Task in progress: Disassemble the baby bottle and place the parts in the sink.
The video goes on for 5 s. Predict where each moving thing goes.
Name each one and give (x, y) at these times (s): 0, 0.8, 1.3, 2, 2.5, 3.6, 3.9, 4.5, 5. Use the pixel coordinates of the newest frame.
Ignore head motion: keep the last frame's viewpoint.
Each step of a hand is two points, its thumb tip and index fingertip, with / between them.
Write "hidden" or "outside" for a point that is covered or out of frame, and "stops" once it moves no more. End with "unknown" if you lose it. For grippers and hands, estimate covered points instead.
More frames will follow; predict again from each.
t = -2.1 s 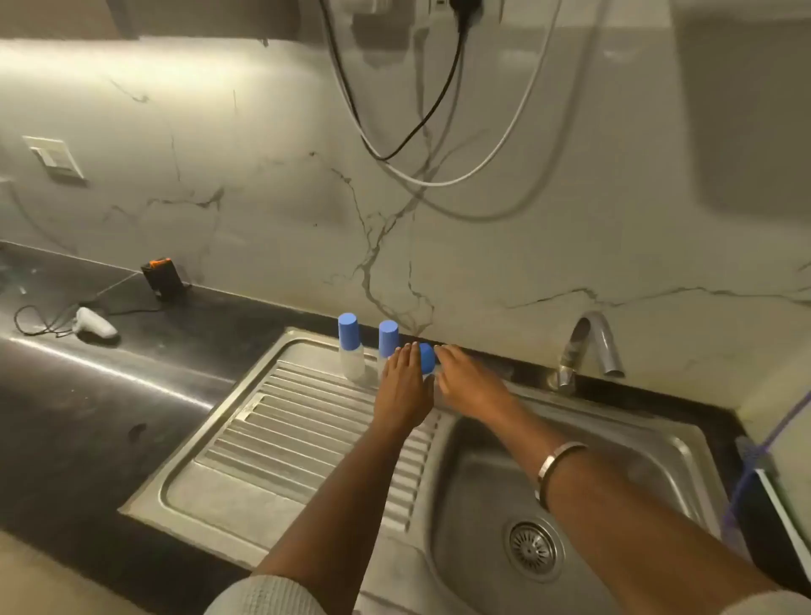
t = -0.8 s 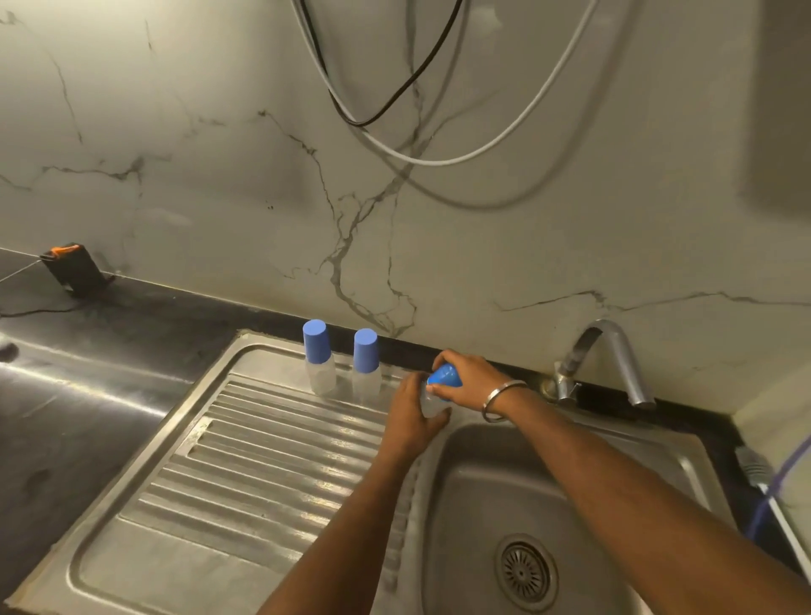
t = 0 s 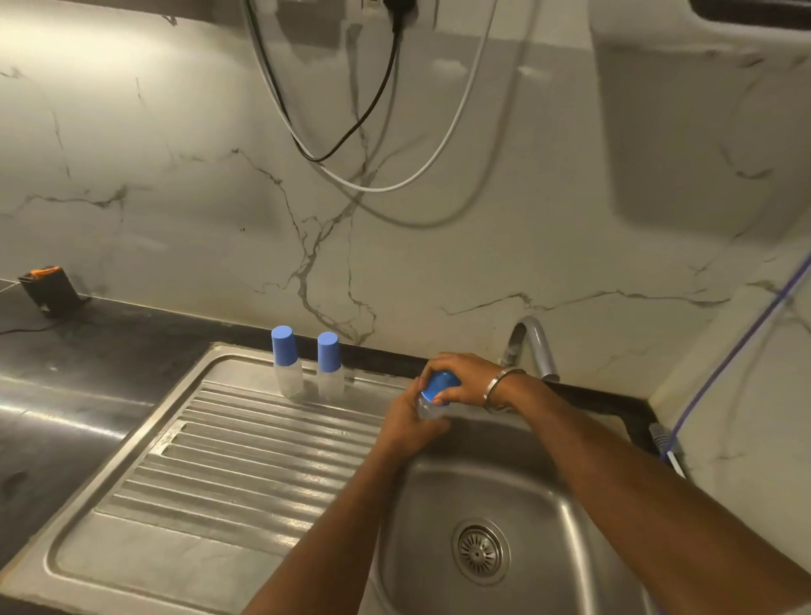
translucent blue bottle cap: (440, 385) (478, 380) (468, 399) hidden hidden hidden (452, 477) stops
short clear baby bottle body: (428, 407) (426, 434) (424, 431) (417, 449) (422, 476) (474, 476) (483, 479) (485, 488) (482, 493)
light blue screw ring: hidden (432, 417) (428, 414) (420, 432) (425, 461) (479, 458) (487, 462) (489, 470) (487, 480)
clear silicone nipple: hidden (441, 403) (435, 401) (426, 420) (429, 451) (488, 451) (497, 454) (499, 468) hidden
left hand: (444, 422)/(444, 385) (443, 448)/(436, 414) (451, 439)/(437, 405) (434, 454)/(426, 420) (443, 480)/(432, 449) (489, 488)/(484, 460) (499, 494)/(493, 464) (502, 503)/(494, 463) (496, 509)/(506, 479)
right hand: (432, 400)/(422, 388) (464, 402)/(459, 376) (454, 416)/(458, 390) (426, 477)/(424, 468) (424, 488)/(435, 468) (471, 472)/(473, 445) (482, 477)/(482, 449) (485, 486)/(477, 453) (492, 496)/(484, 494)

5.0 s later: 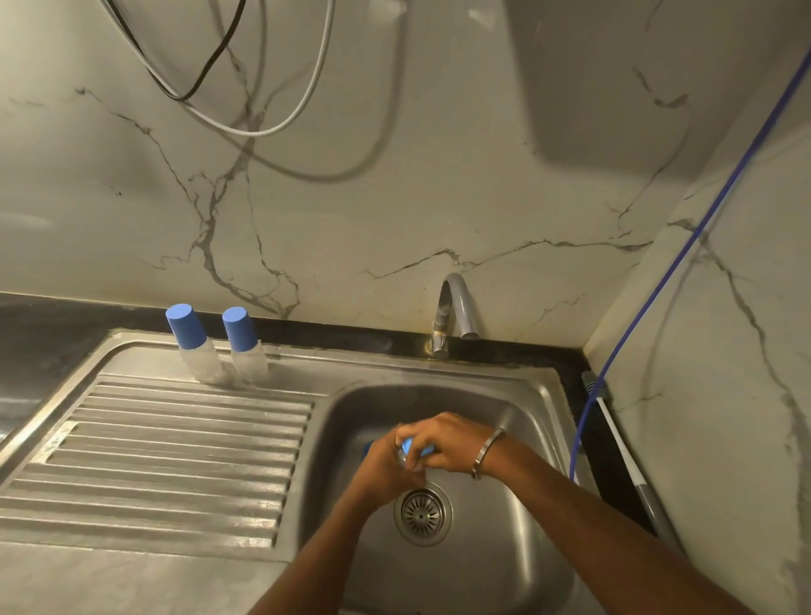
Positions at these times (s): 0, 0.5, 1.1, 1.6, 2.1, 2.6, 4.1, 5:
short clear baby bottle body: (408, 462) (420, 461) (435, 461) (426, 455) (422, 452) (419, 451) (291, 410) (293, 414)
light blue screw ring: (412, 448) (422, 444) (434, 439) (429, 436) (428, 436) (431, 428) (405, 425) (415, 438)
clear silicone nipple: hidden hidden hidden (439, 431) (437, 426) (441, 419) (420, 425) (432, 436)
left hand: (423, 475)/(432, 444) (453, 468)/(443, 441) (450, 471)/(446, 449) (444, 468)/(438, 433) (439, 465)/(436, 428) (437, 467)/(430, 435) (317, 418)/(280, 393) (414, 444)/(418, 436)
right hand: (416, 463)/(409, 463) (414, 411)/(432, 419) (415, 444)/(422, 429) (424, 448)/(422, 423) (435, 445)/(416, 423) (434, 439)/(419, 414) (404, 435)/(404, 414) (417, 451)/(421, 428)

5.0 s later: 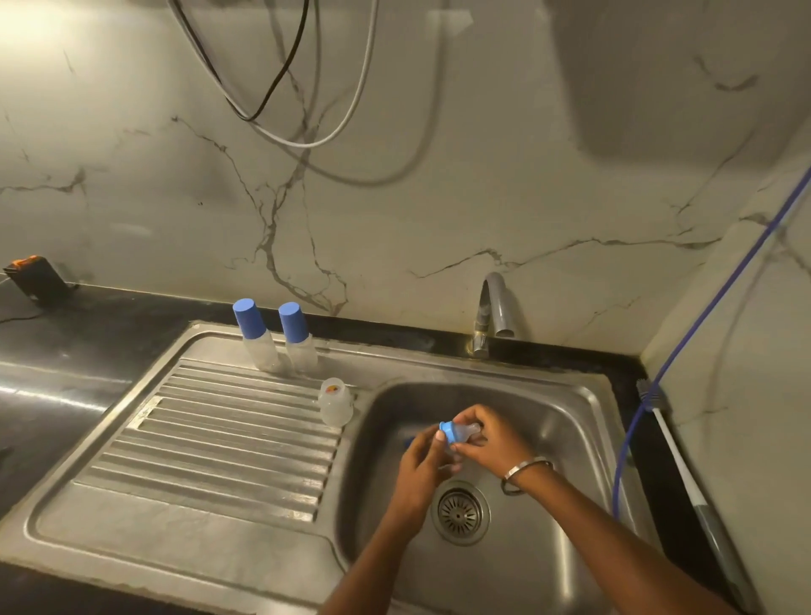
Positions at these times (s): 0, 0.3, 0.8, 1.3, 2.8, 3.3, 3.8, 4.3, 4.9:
light blue screw ring: (449, 432) (458, 448) (477, 451) (477, 447) (483, 450) (485, 453) (484, 440) (497, 430) (486, 437)
clear silicone nipple: (466, 432) (473, 446) (492, 453) (493, 448) (494, 451) (495, 454) (495, 446) (496, 432) (485, 438)
left hand: (447, 438)/(452, 431) (455, 447)/(458, 440) (475, 451)/(477, 441) (471, 446)/(479, 439) (487, 448)/(489, 436) (490, 450)/(493, 441) (497, 445)/(490, 431) (499, 450)/(493, 420) (486, 435)/(489, 424)
right hand: (450, 445)/(456, 424) (484, 446)/(478, 437) (496, 451)/(493, 447) (492, 451)/(491, 442) (495, 454)/(496, 449) (497, 453)/(496, 450) (497, 447)/(497, 443) (498, 454)/(494, 435) (494, 432)/(488, 423)

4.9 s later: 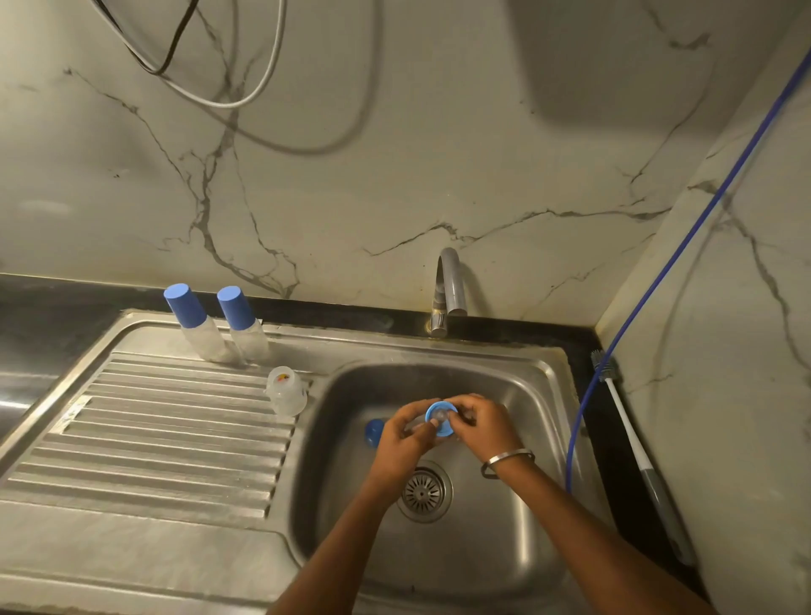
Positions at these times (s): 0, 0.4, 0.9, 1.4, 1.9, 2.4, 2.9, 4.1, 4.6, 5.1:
light blue screw ring: (442, 418) (443, 419) (441, 421) (441, 421) (439, 418) (432, 407) (428, 410) (389, 449) (383, 469) (396, 460)
clear silicone nipple: (441, 420) (442, 419) (441, 421) (441, 421) (438, 418) (438, 410) (435, 412) (404, 440) (408, 430) (406, 427)
left hand: (442, 417)/(445, 405) (444, 419)/(447, 403) (436, 424)/(440, 410) (435, 420)/(439, 404) (433, 415)/(443, 405) (432, 419)/(435, 399) (433, 419)/(435, 401) (401, 449)/(406, 435) (386, 476)/(379, 450) (405, 466)/(393, 438)
right hand: (450, 413)/(445, 403) (451, 413)/(446, 405) (449, 415)/(445, 407) (448, 414)/(439, 405) (450, 412)/(438, 406) (438, 411)/(441, 407) (434, 418)/(438, 416) (405, 445)/(403, 434) (407, 434)/(408, 429) (424, 433)/(417, 415)

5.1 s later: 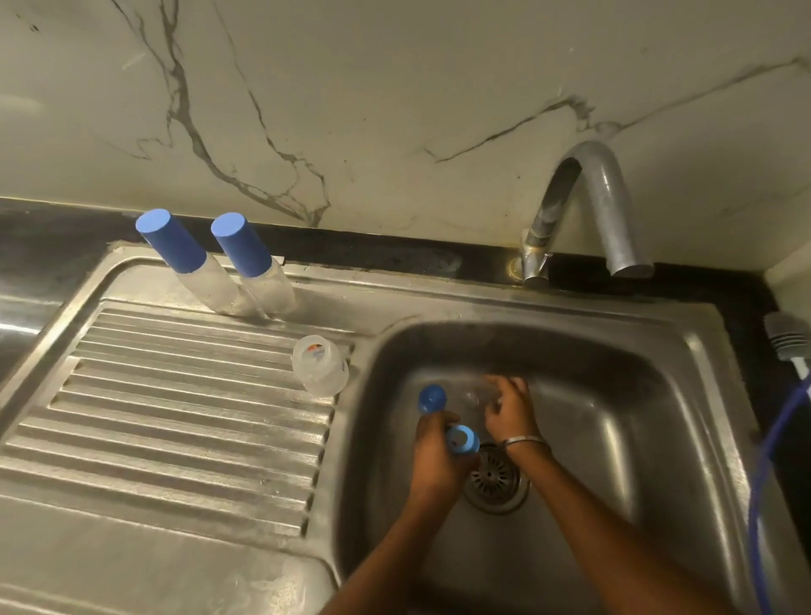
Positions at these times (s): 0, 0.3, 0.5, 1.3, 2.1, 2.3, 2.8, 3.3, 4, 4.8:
short clear baby bottle body: (319, 365) (319, 365) (319, 365) (319, 365) (314, 359) (312, 359) (465, 352) (609, 426) (594, 413) (599, 428)
light blue screw ring: (461, 440) (503, 421) (522, 419) (519, 399) (526, 408) stops
left hand: (479, 458)/(462, 421) (503, 417)/(500, 396) (534, 448)/(514, 391) (460, 456)/(462, 422) (344, 415)/(343, 409) (326, 402)/(292, 392) (473, 381)/(452, 367) (567, 441)/(544, 402) (569, 435)/(550, 403) (391, 359)/(367, 328)
right hand: (497, 407)/(487, 383) (496, 432)/(492, 409) (512, 433)/(515, 409) (515, 398)/(520, 378) (298, 384)/(317, 327) (294, 378)/(315, 327) (442, 370)/(470, 329) (591, 433)/(613, 410) (574, 427)/(616, 388) (425, 341)/(437, 316)

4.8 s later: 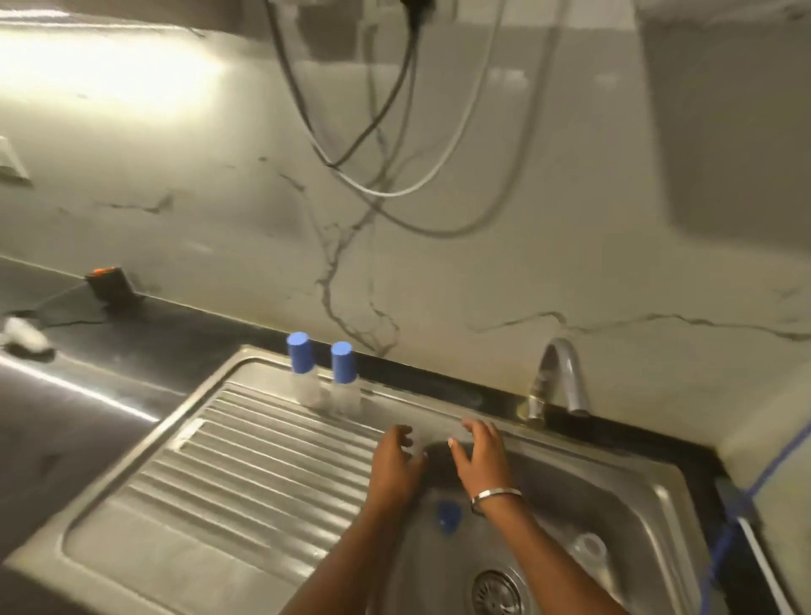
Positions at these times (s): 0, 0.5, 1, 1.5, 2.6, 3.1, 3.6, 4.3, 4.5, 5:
tall baby bottle with periwinkle ring: (346, 397) (346, 397) (342, 393) (365, 403) (420, 473) (431, 490) (434, 498) (428, 507) (428, 507) (455, 511)
opaque periwinkle bottle cap: (343, 361) (343, 361) (339, 360) (362, 371) (456, 415) (468, 481) (441, 545) (435, 544) (439, 543) hidden
left hand: (425, 455)/(412, 430) (331, 402)/(316, 384) (348, 393)/(339, 374) (374, 405)/(367, 377) (441, 490)/(438, 458) (446, 509)/(449, 480) (452, 516)/(446, 485) (441, 523)/(438, 495) (442, 528)/(439, 498) (471, 534)/(472, 499)
right hand: (451, 443)/(460, 428) (335, 381)/(351, 348) (327, 369)/(336, 348) (341, 367)/(364, 347) (450, 440)/(443, 420) (469, 496)/(459, 468) (438, 551)/(440, 542) (431, 530)/(435, 544) (446, 536)/(447, 531) (503, 489)/(495, 489)

